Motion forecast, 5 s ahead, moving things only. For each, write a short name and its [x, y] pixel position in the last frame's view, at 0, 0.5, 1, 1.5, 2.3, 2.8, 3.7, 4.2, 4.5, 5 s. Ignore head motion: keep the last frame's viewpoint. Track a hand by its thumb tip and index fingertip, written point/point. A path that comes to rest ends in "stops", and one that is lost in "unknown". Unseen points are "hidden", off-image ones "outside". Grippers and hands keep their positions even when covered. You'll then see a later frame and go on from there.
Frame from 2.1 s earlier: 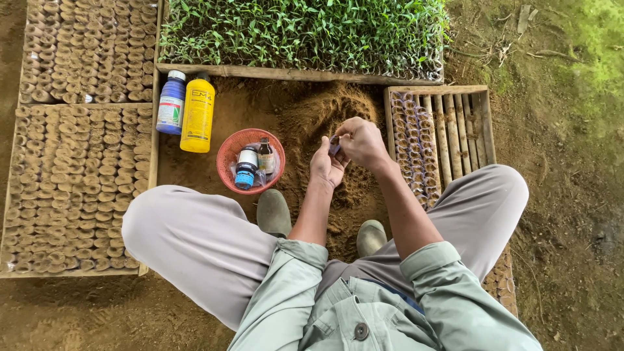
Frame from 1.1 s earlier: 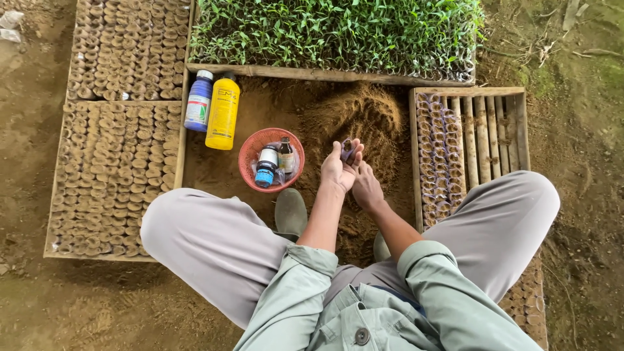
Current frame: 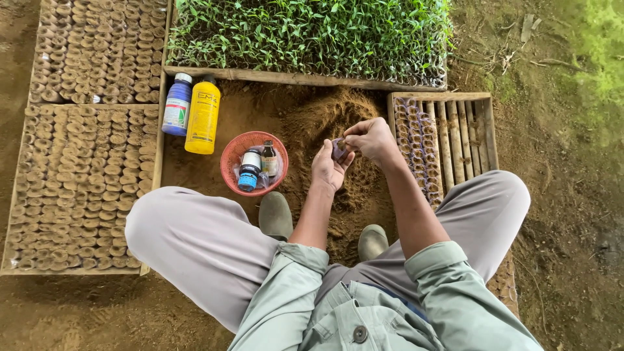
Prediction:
right hand: [347, 139]/[345, 133] [349, 142]/[340, 136] [351, 147]/[341, 137] [346, 149]/[342, 143] [348, 138]/[349, 133] [344, 190]/[341, 180] [362, 145]/[364, 140] [348, 139]/[346, 132] [352, 140]/[344, 135] [352, 145]/[341, 141]

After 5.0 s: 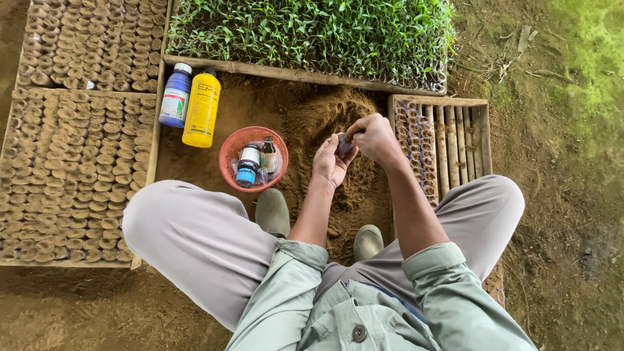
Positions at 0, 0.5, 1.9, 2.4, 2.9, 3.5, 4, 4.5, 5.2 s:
small purple plastic seedling bag: [344, 144] [346, 145] [362, 142] [357, 144] [361, 143] [345, 140] [342, 144] [346, 145] [343, 140]
left hand: [333, 133]/[340, 135] [336, 133]/[343, 135] [348, 140]/[357, 138] [344, 137]/[355, 133] [349, 135]/[360, 130] [332, 132]/[344, 128] stops
right hand: [355, 140]/[344, 135] [355, 139]/[344, 138] [366, 143]/[365, 141] [366, 164]/[368, 157] [361, 186]/[359, 181] [372, 139]/[373, 134] [351, 139]/[347, 132] [350, 133]/[346, 129] [346, 151]/[342, 147]

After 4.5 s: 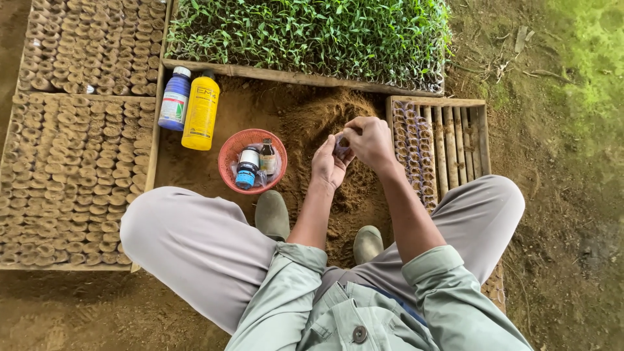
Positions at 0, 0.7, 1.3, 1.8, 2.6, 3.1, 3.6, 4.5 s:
left hand: [330, 134]/[341, 132] [326, 134]/[339, 132] [328, 141]/[333, 145] [323, 138]/[330, 136] [327, 135]/[333, 129] stops
right hand: [344, 134]/[341, 130] [341, 152]/[337, 148] [342, 151]/[340, 150] [340, 185]/[352, 179] [358, 151]/[358, 147] [349, 140]/[341, 133] [351, 133]/[342, 129] [339, 161]/[348, 157]

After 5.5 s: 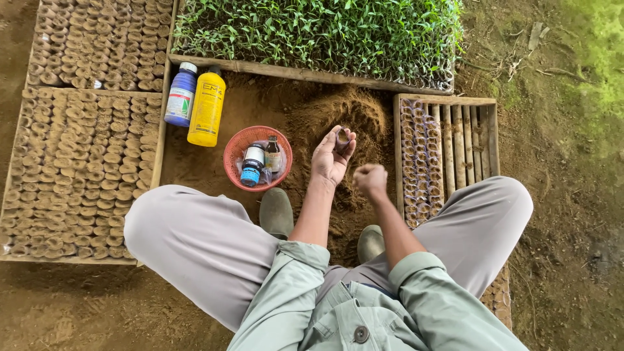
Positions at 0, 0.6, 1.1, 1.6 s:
small purple plastic seedling bag: [342, 139] [353, 140] [363, 141] [369, 141]
left hand: [330, 131]/[337, 126] [342, 133]/[346, 129] [350, 131]/[358, 127] [360, 133]/[367, 126]
right hand: [352, 177]/[350, 175] [364, 133]/[357, 128] [374, 135]/[364, 131] [382, 136]/[371, 132]

